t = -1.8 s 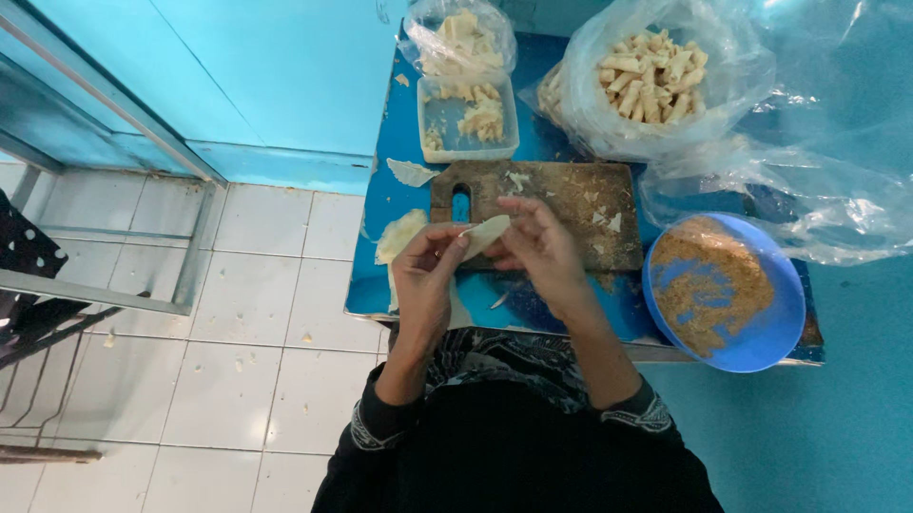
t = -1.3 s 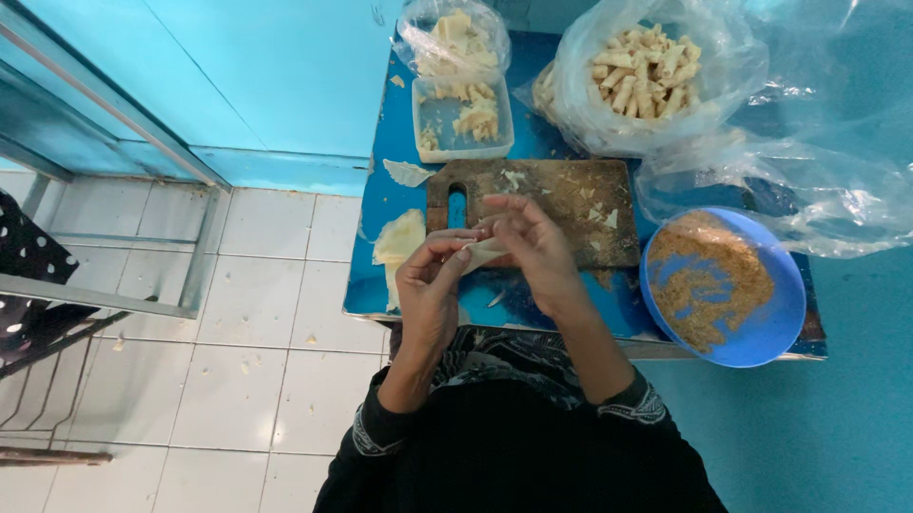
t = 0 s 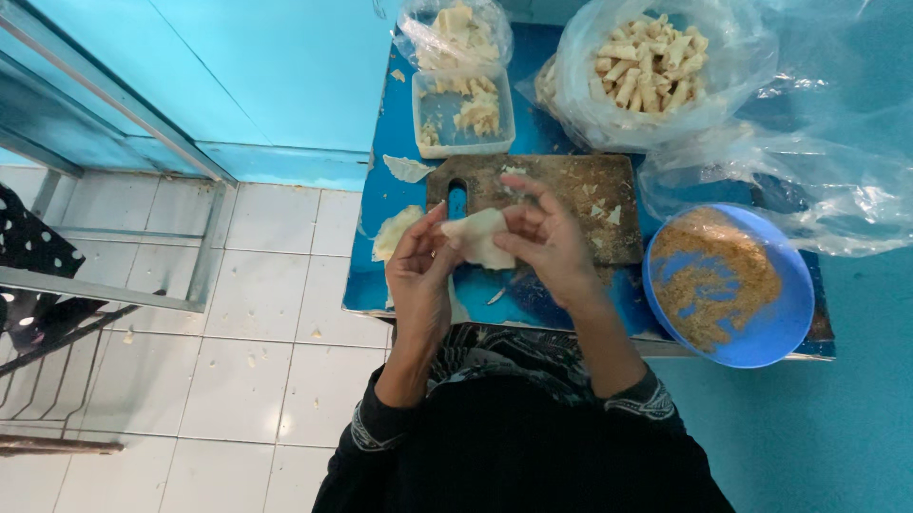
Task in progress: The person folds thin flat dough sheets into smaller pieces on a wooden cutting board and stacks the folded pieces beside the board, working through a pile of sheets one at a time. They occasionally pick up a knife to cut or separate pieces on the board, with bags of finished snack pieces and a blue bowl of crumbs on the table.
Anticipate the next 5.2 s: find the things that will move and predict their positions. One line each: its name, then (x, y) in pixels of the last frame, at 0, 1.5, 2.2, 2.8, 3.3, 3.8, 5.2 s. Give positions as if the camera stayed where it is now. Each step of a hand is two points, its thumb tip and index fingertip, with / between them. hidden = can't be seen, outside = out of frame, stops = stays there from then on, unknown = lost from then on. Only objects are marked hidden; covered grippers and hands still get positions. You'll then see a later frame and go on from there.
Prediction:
thin pale dough sheet: (481, 237) (487, 278) (497, 282) (507, 229) (513, 231) (515, 231) (487, 232)
left hand: (458, 241)/(442, 206) (474, 270)/(474, 251) (484, 286)/(487, 261) (483, 250)/(494, 235) (511, 268)/(501, 240) (513, 272)/(503, 241) (473, 261)/(467, 239)
right hand: (495, 239)/(504, 177) (502, 302)/(500, 260) (513, 277)/(508, 273) (523, 254)/(524, 241) (537, 199)/(521, 169) (544, 194)/(540, 181) (660, 313)/(660, 259)

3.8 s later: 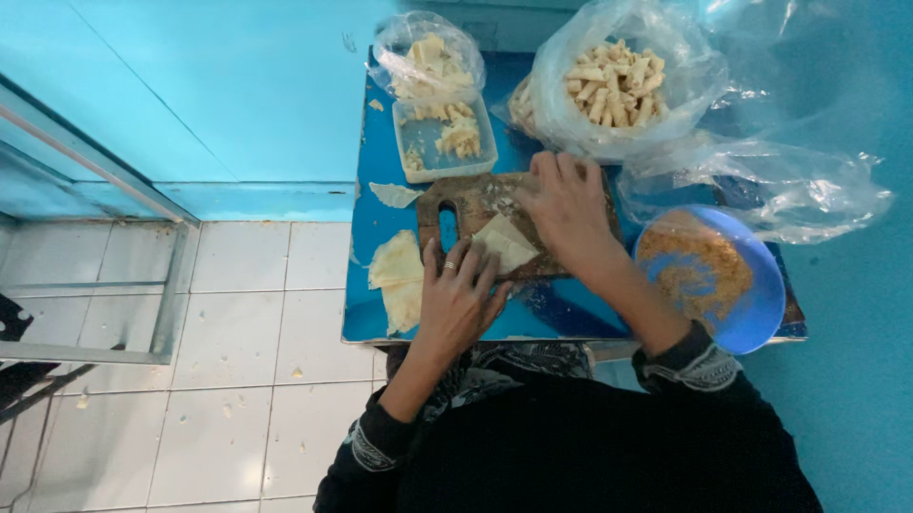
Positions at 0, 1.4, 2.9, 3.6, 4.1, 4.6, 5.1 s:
thin pale dough sheet: (504, 245) (477, 249) (492, 245) stops
left hand: (505, 285)/(492, 256) (466, 277)/(457, 257) (476, 271)/(472, 267) (483, 264)/(476, 251) (482, 265)/(477, 253) (488, 262)/(482, 261) (478, 267)/(480, 260)
right hand: (527, 207)/(522, 196) (647, 310)/(642, 259) (534, 269)/(517, 249) (517, 261)/(520, 250) (516, 262)/(524, 251) (510, 256)/(510, 245) (508, 275)/(501, 255)

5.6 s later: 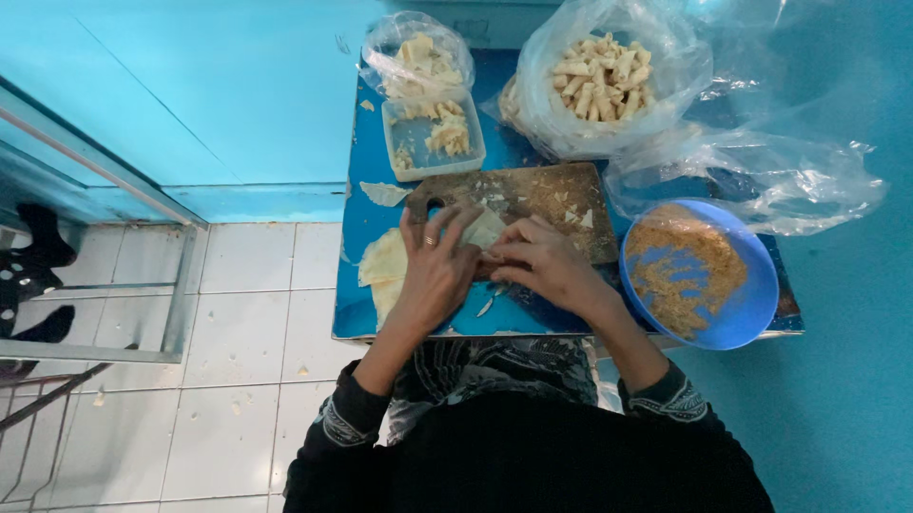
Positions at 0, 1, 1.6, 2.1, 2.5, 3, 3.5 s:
thin pale dough sheet: (484, 235) (482, 229) (482, 227) (482, 226) (481, 223) (477, 221) (507, 192)
left hand: (477, 261)/(470, 258) (470, 250)/(468, 237) (468, 246)/(466, 226) (468, 247)/(470, 236) (471, 238)/(463, 222) (445, 241)/(444, 228) (469, 259)/(464, 249)
right hand: (498, 277)/(491, 254) (483, 247)/(493, 240) (485, 243)/(490, 238) (485, 240)/(491, 237) (486, 235)/(492, 227) (480, 203)/(491, 190) (518, 200)/(515, 196)

